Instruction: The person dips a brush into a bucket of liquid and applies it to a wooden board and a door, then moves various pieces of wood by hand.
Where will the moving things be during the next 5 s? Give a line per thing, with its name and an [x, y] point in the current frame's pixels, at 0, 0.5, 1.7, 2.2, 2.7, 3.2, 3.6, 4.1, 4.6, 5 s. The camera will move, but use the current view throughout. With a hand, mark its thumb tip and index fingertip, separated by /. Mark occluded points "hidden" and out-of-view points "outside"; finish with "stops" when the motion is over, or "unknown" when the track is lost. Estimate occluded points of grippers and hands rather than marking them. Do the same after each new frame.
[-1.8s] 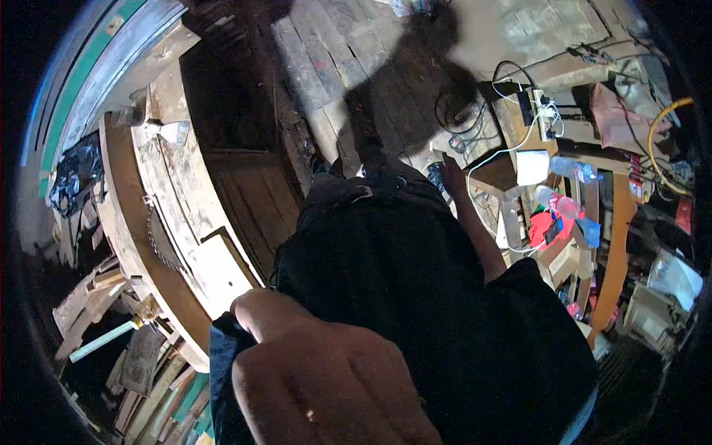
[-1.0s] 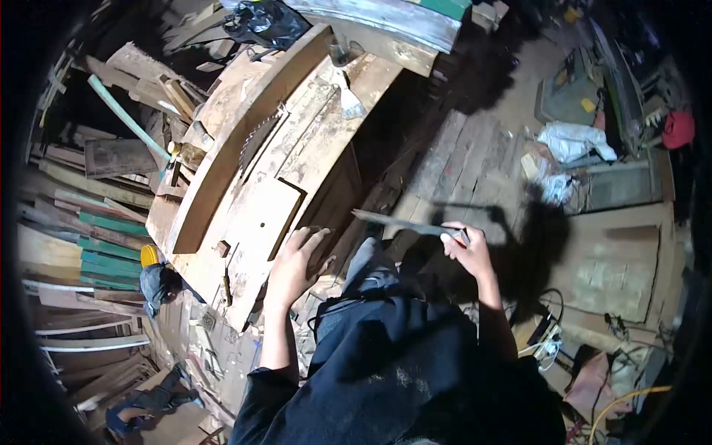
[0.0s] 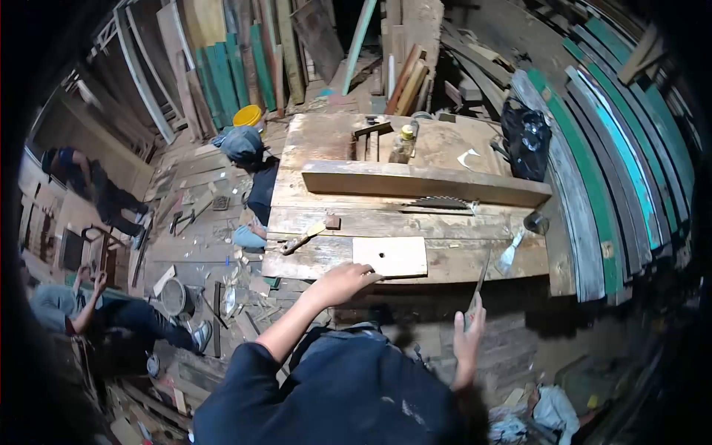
hand saw with orange handle: [479, 287] [461, 245] hidden hidden hidden hidden hidden hidden hidden hidden
left hand: [362, 289]/[379, 275] [308, 387]/[307, 373] [42, 288]/[38, 256] [53, 217]/[53, 192] [75, 186]/[79, 171] [109, 165]/[111, 159] [125, 139]/[127, 133] [158, 95]/[162, 91] [183, 88]/[186, 86] [205, 118]/[207, 117]
right hand: [459, 314]/[477, 296] [424, 257]/[445, 235] [67, 235]/[66, 203] [88, 168]/[91, 142] [98, 135]/[105, 112] [123, 113]/[133, 106] [160, 92]/[163, 87] [207, 64]/[208, 61] [215, 86]/[220, 87] [235, 111]/[237, 114]

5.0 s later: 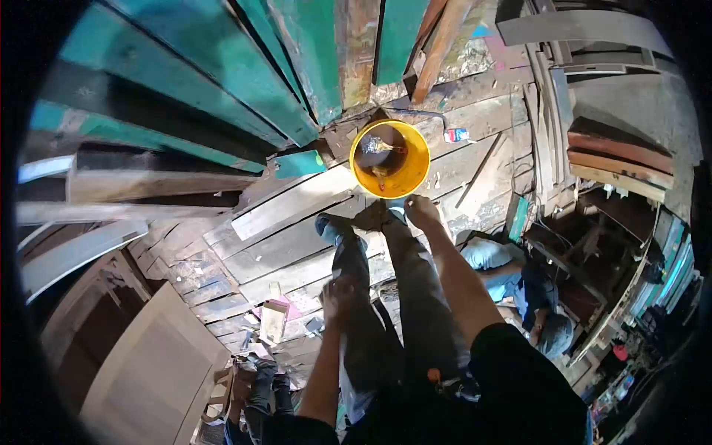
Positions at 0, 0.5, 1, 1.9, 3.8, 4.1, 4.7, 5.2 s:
paintbrush with red-tipped handle: [380, 176] [380, 176] [386, 169] [461, 183] hidden outside hidden hidden
left hand: [350, 290]/[345, 279] [356, 268]/[351, 256] [350, 267]/[345, 258] [243, 357]/[237, 351] [239, 437]/[231, 433] [227, 414]/[217, 409] [136, 398]/[129, 389] [86, 373]/[80, 367]
right hand: [405, 204]/[408, 202] [381, 180]/[386, 179] [395, 173]/[398, 172] [514, 205]/[496, 207] [542, 223]/[506, 185] unknown

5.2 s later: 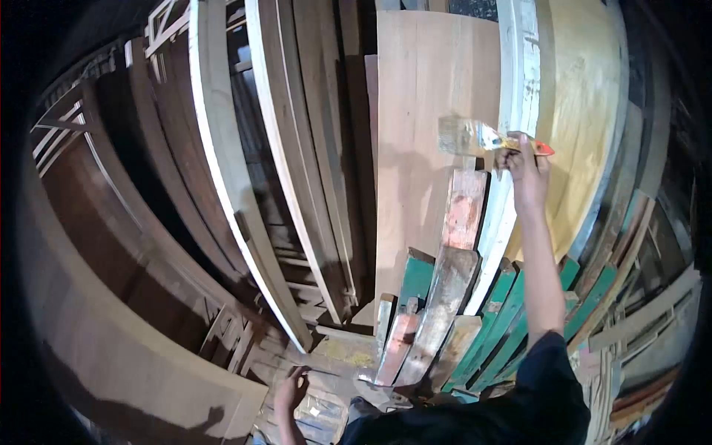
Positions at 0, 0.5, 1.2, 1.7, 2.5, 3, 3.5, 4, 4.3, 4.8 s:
paintbrush with red-tipped handle: [489, 138] [427, 134] [422, 31] [399, 29] [390, 37] [406, 69] [388, 12] [389, 34] [396, 59] [405, 25]
left hand: [307, 379]/[310, 370] [275, 371]/[277, 363] [269, 303]/[273, 296] [264, 288]/[269, 281] [269, 287]/[273, 280] [275, 288]/[279, 281] [281, 289]/[286, 282] [285, 287]/[290, 280] [295, 282]/[299, 275] [297, 288]/[302, 276]
right hand: [525, 138]/[512, 136] [453, 138]/[440, 134] [431, 38]/[429, 34] [411, 31]/[407, 30] [398, 39]/[396, 34] [414, 68]/[410, 67] [387, 7]/[401, 10] [389, 30]/[400, 34] [401, 55]/[408, 55] [400, 19]/[415, 23]

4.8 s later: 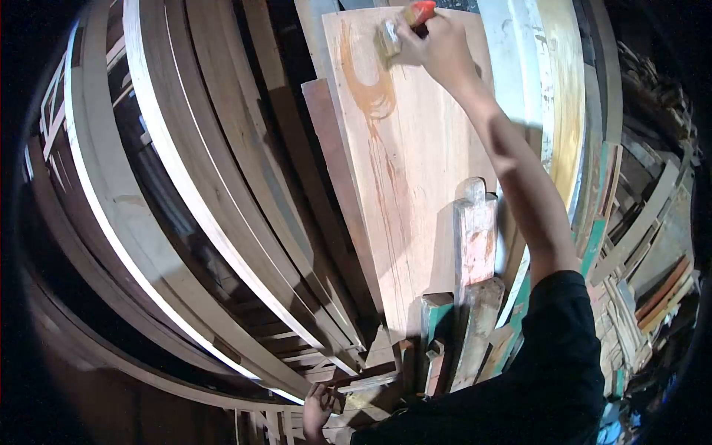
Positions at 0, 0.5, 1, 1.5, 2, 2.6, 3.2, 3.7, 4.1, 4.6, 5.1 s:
paintbrush with red-tipped handle: [398, 31] [431, 115] [440, 37] [482, 96] [474, 32] [311, 175] [400, 331] [401, 144] [331, 51] [399, 232] [341, 122]
left hand: [334, 399]/[332, 384] [333, 399]/[332, 389] [328, 402]/[329, 393] [324, 400]/[325, 391] [319, 405]/[319, 395] [312, 417]/[310, 406] [321, 392]/[317, 379] [303, 378]/[300, 369] [285, 369]/[286, 357] [296, 366]/[300, 358] [294, 373]/[297, 363]
right hand: [394, 23]/[411, 26] [438, 111]/[443, 107] [435, 33]/[447, 31] [490, 90]/[495, 91] [463, 23]/[476, 24] [315, 191]/[315, 176] [411, 322]/[407, 322] [417, 167]/[408, 153] [342, 58]/[338, 51] [404, 239]/[402, 230] [347, 125]/[345, 122]

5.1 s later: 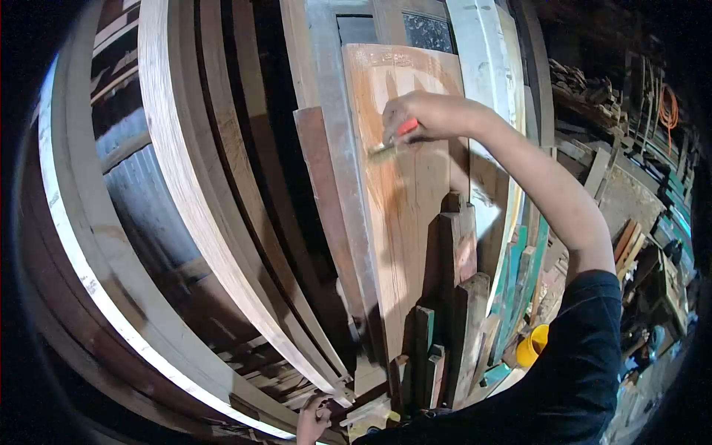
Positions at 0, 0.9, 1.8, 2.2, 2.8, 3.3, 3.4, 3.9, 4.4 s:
paintbrush with red-tipped handle: [392, 140] [421, 68] [426, 80] [425, 69] [476, 68] [377, 48] [399, 58] [435, 66] [444, 89]
left hand: [328, 409]/[327, 398] [337, 402]/[337, 390] [336, 404]/[336, 393] [335, 400]/[335, 391] [343, 379]/[343, 372] [214, 183]/[212, 147] [199, 141]/[191, 103] [192, 119]/[155, 93] [190, 125]/[154, 100]
right hand: [400, 143]/[393, 141] [432, 75]/[431, 66] [431, 82]/[429, 78] [426, 83]/[423, 69] [469, 70]/[468, 62] [378, 58]/[375, 49] [412, 57]/[404, 54] [433, 75]/[432, 67] [452, 89]/[446, 87]

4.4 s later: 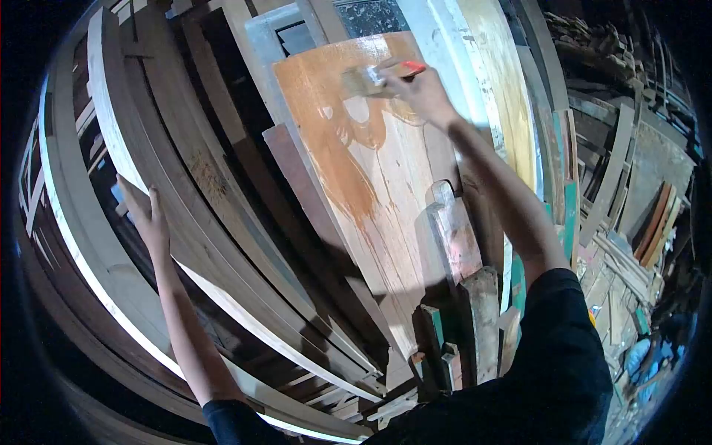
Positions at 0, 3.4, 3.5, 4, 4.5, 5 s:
paintbrush with red-tipped handle: [376, 78] hidden [489, 388] [436, 148] [411, 63] [392, 38]

